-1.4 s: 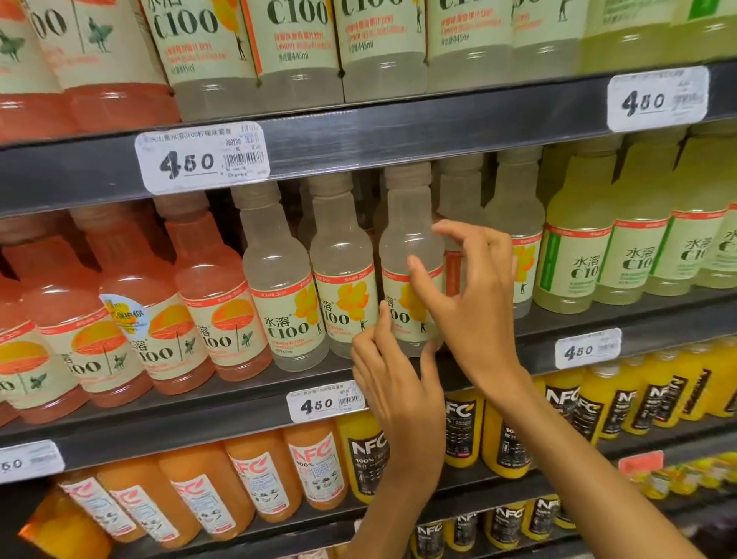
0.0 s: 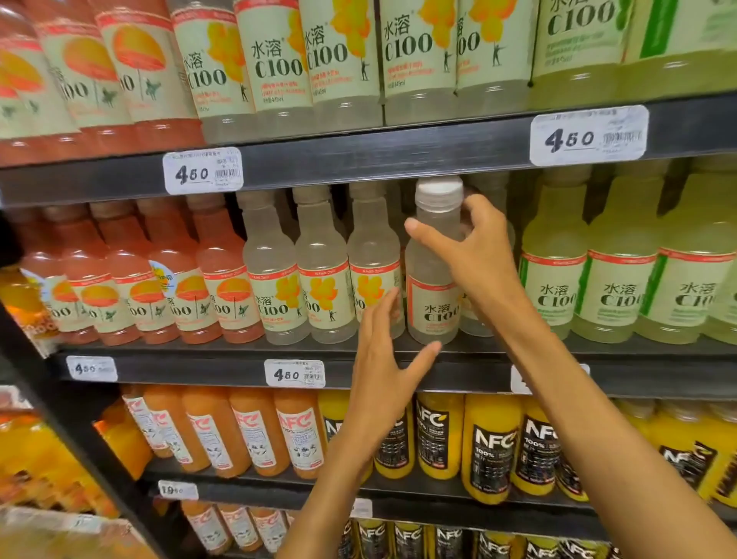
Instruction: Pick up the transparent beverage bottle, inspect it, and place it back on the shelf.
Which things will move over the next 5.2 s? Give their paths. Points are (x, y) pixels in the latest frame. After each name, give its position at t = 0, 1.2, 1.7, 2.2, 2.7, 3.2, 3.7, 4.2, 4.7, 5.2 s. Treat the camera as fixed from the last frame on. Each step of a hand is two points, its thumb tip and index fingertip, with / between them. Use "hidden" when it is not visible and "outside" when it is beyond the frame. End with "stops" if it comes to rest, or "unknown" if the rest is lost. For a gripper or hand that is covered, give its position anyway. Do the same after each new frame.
translucent C100 bottle with yellow lemon label: (435, 263) (452, 360) (438, 363) (457, 354) (458, 362) (457, 356) (451, 370) (453, 372) (442, 385) (447, 386)
left hand: (438, 342)/(398, 283) (452, 424)/(487, 392) (441, 433)/(466, 385) (458, 413)/(475, 379) (417, 385)/(480, 387) (423, 385)/(515, 401) (437, 400)/(497, 396) (467, 479)/(462, 398) (463, 463)/(430, 380) (461, 490)/(450, 414)
right hand: (406, 219)/(426, 207) (456, 210)/(420, 224) (427, 218)/(414, 230) (435, 209)/(441, 207) (447, 220)/(443, 229) (447, 234)/(425, 243) (430, 259)/(420, 279) (457, 211)/(439, 204) (427, 324)/(398, 292) (444, 316)/(420, 282)

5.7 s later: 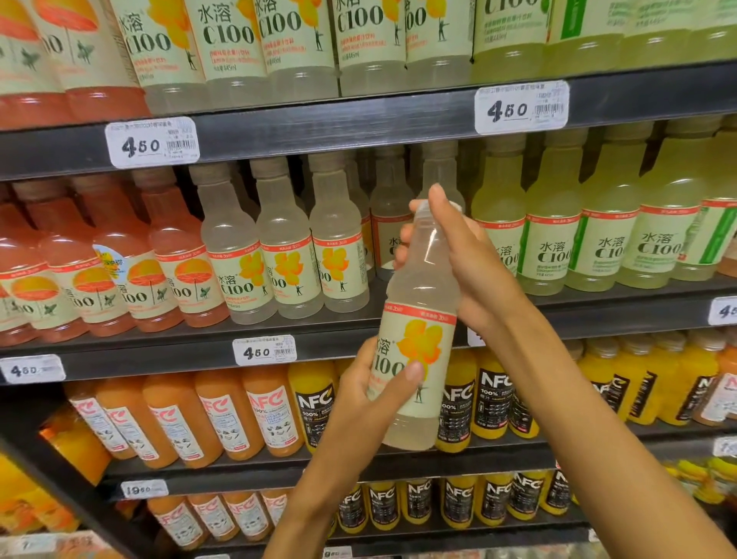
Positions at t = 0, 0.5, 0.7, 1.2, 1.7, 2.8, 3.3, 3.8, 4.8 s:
translucent C100 bottle with yellow lemon label: (421, 325) (431, 318) (427, 317) (426, 313) (430, 317) (419, 310) (414, 321) (419, 304) (399, 302)
left hand: (423, 377)/(429, 342) (395, 347)/(434, 335) (394, 331)/(444, 325) (382, 340)/(427, 327) (427, 351)/(471, 353) (401, 339)/(437, 334) unknown
right hand: (424, 191)/(404, 207) (430, 182)/(410, 204) (418, 181)/(401, 204) (407, 186)/(394, 204) (418, 185)/(385, 200) (398, 176)/(395, 186) (390, 225)/(382, 235) (394, 173)/(386, 186) (393, 235)/(373, 222)

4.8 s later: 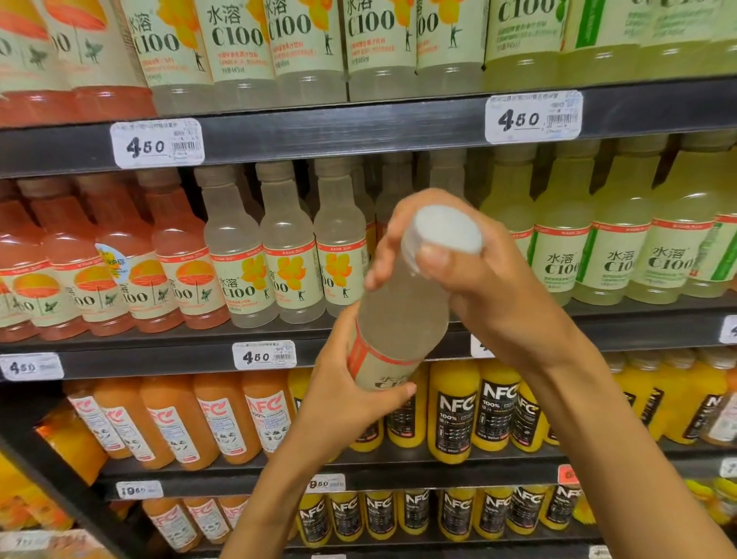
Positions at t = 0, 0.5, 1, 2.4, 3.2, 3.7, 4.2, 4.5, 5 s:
translucent C100 bottle with yellow lemon label: (403, 313) (401, 333) (412, 340) (414, 317) (423, 312) (415, 305) (417, 304) (401, 319) (420, 301)
left hand: (421, 390)/(388, 303) (417, 416)/(399, 336) (432, 402)/(421, 351) (378, 349)/(431, 348) (426, 392)/(451, 357) (429, 404)/(430, 350) (406, 380)/(415, 336) (425, 419)/(417, 350) (414, 380)/(408, 326)
right hand: (399, 247)/(379, 232) (376, 289)/(366, 247) (403, 210)/(386, 239) (408, 201)/(385, 220) (430, 183)/(396, 205) (397, 177)/(393, 192) (405, 182)/(387, 193) (384, 188)/(373, 202) (407, 185)/(389, 188)

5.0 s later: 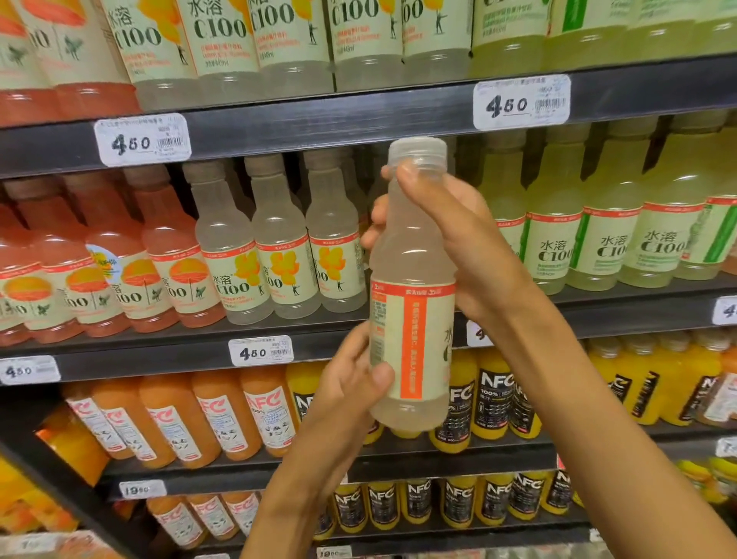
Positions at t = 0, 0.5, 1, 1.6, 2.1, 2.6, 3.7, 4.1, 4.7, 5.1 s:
translucent C100 bottle with yellow lemon label: (412, 290) (410, 303) (421, 295) (420, 321) (454, 308) (424, 314) (412, 308) (399, 303) (411, 306) (411, 313)
left hand: (407, 368)/(402, 316) (426, 377)/(427, 332) (439, 384)/(430, 334) (449, 379)/(405, 310) (480, 427)/(454, 349) (446, 378)/(475, 354) (428, 398)/(430, 344) (414, 387)/(432, 333) (413, 366)/(422, 335) (398, 345)/(444, 337)
right hand: (395, 173)/(378, 178) (387, 173)/(383, 183) (404, 169)/(405, 186) (390, 290)/(388, 240) (475, 172)/(413, 179) (413, 198)/(388, 220) (384, 175)/(382, 182) (387, 167)/(371, 172) (394, 171)/(387, 183) (393, 184)/(374, 197)

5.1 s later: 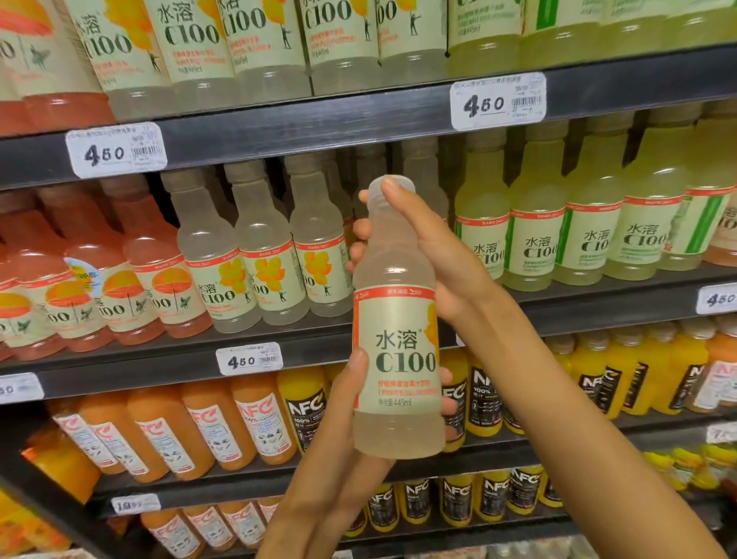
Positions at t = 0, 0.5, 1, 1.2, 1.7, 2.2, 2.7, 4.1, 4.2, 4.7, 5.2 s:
translucent C100 bottle with yellow lemon label: (395, 317) (397, 313) (384, 261) (379, 245) (373, 237) (370, 230) stops
translucent C100 bottle with yellow lemon label: (425, 217) (425, 217) (425, 217) (425, 217) (425, 217) (425, 217) (425, 217) (438, 309) (434, 316) (428, 319) (418, 320)
left hand: (381, 350)/(430, 339) (424, 383)/(423, 352) (407, 326)/(369, 283) (398, 309)/(364, 265) (394, 303)/(348, 261) (392, 295)/(349, 264) (394, 288)/(351, 247) (457, 379)/(481, 350) (454, 383)/(474, 353) (453, 397)/(464, 352) (428, 378)/(434, 341)
right hand: (373, 187)/(355, 200) (370, 198)/(371, 211) (370, 158)/(382, 172) (369, 153)/(379, 183) (356, 185)/(391, 190) (371, 204)/(388, 183) (420, 188)/(424, 180) (433, 187)/(394, 192) (416, 191)/(391, 194) (405, 172)/(375, 187) (386, 183)/(383, 187)

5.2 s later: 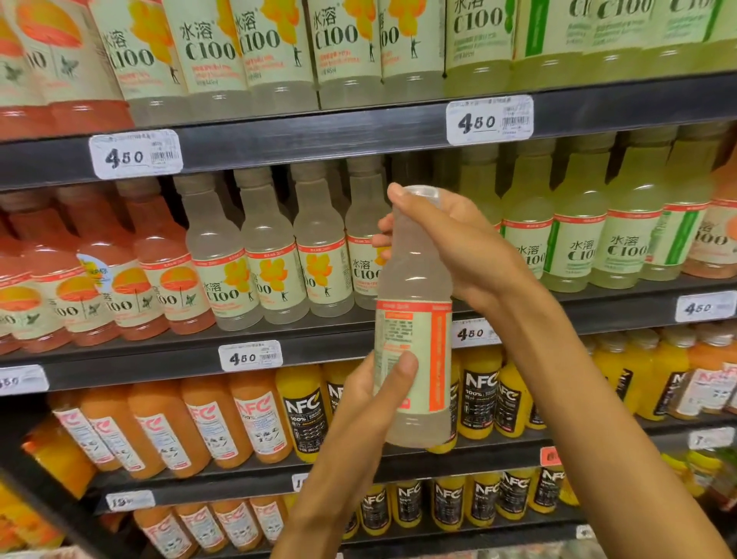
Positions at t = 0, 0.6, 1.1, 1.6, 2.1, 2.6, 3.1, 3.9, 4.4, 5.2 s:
translucent C100 bottle with yellow lemon label: (413, 317) (413, 308) (418, 308) (423, 308) (417, 299) (395, 332) (422, 333) (418, 319) (427, 296) (422, 280)
left hand: (421, 369)/(427, 338) (385, 336)/(439, 329) unknown

